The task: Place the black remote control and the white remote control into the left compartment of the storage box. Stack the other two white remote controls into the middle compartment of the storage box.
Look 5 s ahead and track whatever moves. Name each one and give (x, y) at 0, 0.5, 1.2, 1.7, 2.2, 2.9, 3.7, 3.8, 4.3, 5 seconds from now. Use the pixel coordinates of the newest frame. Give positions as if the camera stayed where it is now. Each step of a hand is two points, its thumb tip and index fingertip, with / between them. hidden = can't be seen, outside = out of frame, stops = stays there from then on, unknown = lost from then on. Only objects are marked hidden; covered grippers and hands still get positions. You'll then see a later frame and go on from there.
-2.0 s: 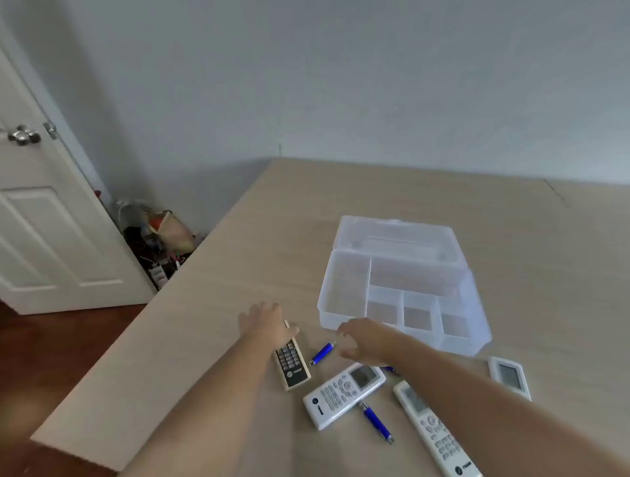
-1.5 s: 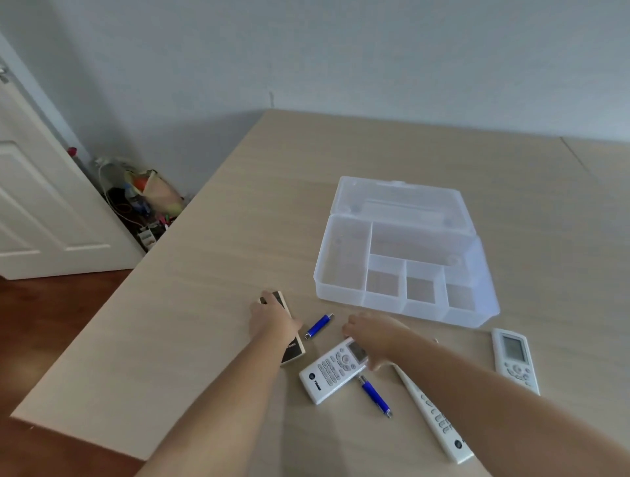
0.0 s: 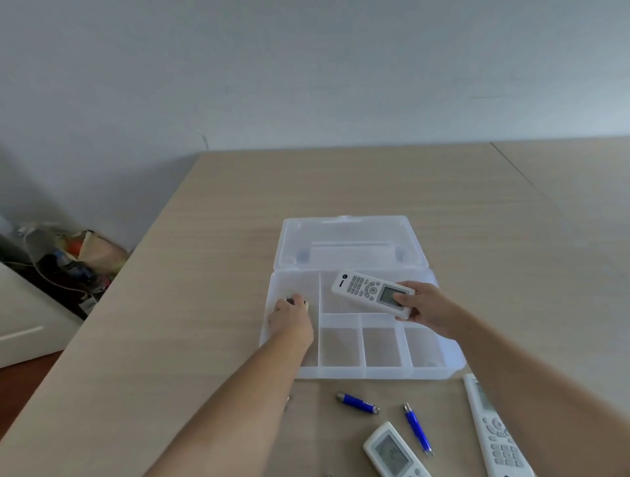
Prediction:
black remote control with cream edges: (294, 307) (297, 345) (287, 334) stops
white remote control: (373, 292) (372, 293) (357, 294) (359, 296) (360, 303) stops
white remote control: (400, 460) (400, 460) (400, 460) (400, 460) (400, 460) outside (312, 306) (310, 291) (316, 280) (343, 272)
white remote control: (497, 431) (497, 431) (497, 431) (497, 431) (497, 431) (536, 439) (400, 283) (385, 283) (358, 287) (361, 297)
left hand: (294, 330)/(290, 297) (300, 337)/(291, 305) (314, 310)/(320, 309) (324, 292)/(318, 288) (420, 467)/(420, 419) outside/(414, 464) (341, 311)/(333, 280) (332, 295)/(329, 264) (332, 284)/(334, 252) (360, 282)/(353, 239)
right hand: (394, 297)/(385, 292) (394, 296)/(385, 294) (383, 295)/(382, 295) (394, 287)/(388, 294) (495, 369)/(500, 361) (492, 407)/(515, 394) (423, 273)/(423, 283) (409, 279)/(408, 282) (384, 282)/(381, 286) (425, 278)/(415, 278)

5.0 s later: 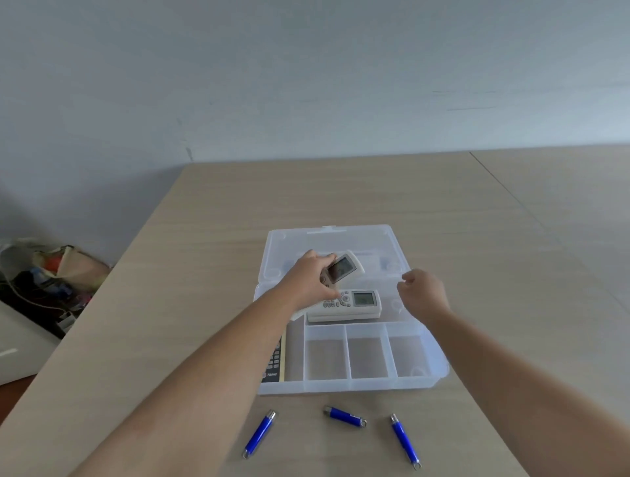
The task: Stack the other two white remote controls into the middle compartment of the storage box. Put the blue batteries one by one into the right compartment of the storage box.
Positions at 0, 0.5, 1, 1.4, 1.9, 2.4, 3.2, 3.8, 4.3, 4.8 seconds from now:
white remote control: (327, 283) (345, 294) stops
blue battery: (260, 434) (260, 434) (260, 434) (260, 434) (264, 429) (274, 404) (368, 331) (369, 329) (413, 336) (423, 371)
blue battery: (345, 416) (345, 416) (345, 416) (345, 416) (342, 416) (349, 410) hidden hidden (425, 362) (425, 362)
left hand: (343, 293)/(335, 250) (353, 308)/(359, 278) (351, 310)/(350, 285) (326, 288)/(323, 288) (273, 432)/(255, 422) (277, 404)/(267, 412) (370, 329)/(367, 318) (373, 325)/(369, 316) (412, 337)/(410, 338) (413, 354)/(414, 362)
right hand: (407, 287)/(397, 288) (431, 309)/(422, 295) (428, 308)/(422, 296) (397, 300)/(400, 309) (347, 420)/(348, 412) (354, 426)/(354, 421) (426, 348)/(410, 347) (419, 347)/(415, 345) (455, 334)/(438, 328) (470, 369)/(445, 353)

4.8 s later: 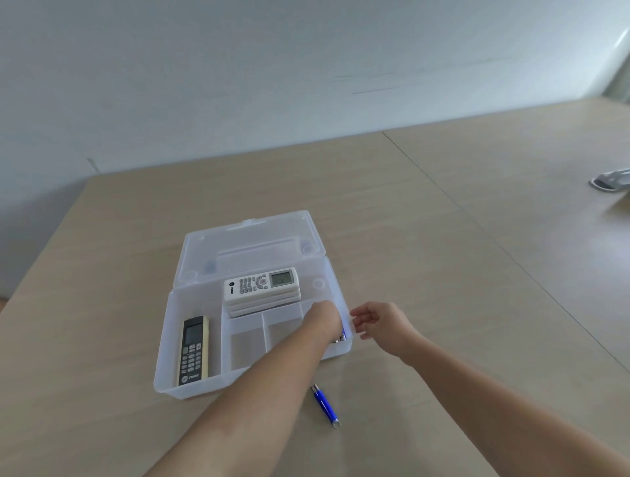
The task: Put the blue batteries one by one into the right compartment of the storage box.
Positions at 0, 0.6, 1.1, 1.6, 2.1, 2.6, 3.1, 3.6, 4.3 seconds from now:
blue battery: (326, 405) (326, 405) (314, 398) (299, 352) (317, 323) (328, 339) stops
blue battery: outside outside outside (270, 422) (282, 326) (287, 321) (315, 317) (326, 340) (321, 341)
left hand: (328, 326)/(330, 333) (291, 333)/(288, 339) (265, 475)/outside (274, 408)/(264, 410) (285, 310)/(276, 313) (289, 308)/(283, 309) (314, 306)/(310, 300) (323, 321)/(319, 331) (322, 329)/(322, 311)
right hand: (374, 328)/(353, 318) (363, 370)/(360, 377) (314, 398)/(322, 400) (297, 360)/(293, 347) (313, 309)/(310, 306) (330, 319)/(322, 324) (341, 289)/(331, 284) (348, 308)/(337, 284) (349, 307)/(339, 285)

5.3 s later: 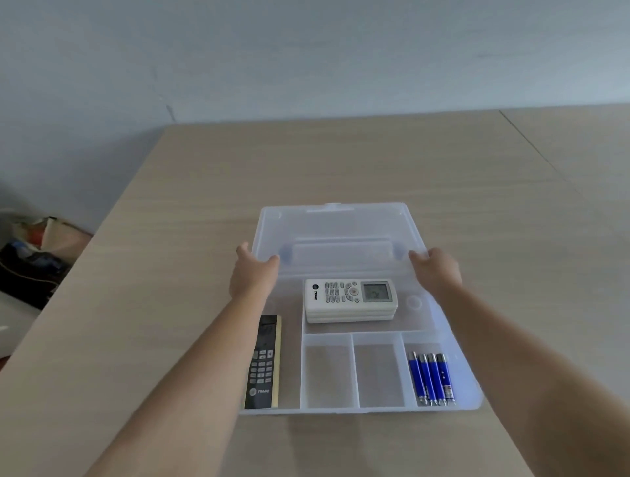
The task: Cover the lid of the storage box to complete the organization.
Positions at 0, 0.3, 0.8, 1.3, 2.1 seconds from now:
translucent storage box lid: (339, 238) (339, 217) (348, 223) (352, 342) (350, 361)
left hand: (273, 256)/(244, 243) (274, 253)/(236, 235) (265, 196)/(230, 171) (263, 384)/(276, 341) outside/(310, 393)
right hand: (415, 252)/(421, 266) (422, 245)/(425, 254) (446, 187)/(468, 176) (476, 405)/(466, 388) outside/(406, 401)

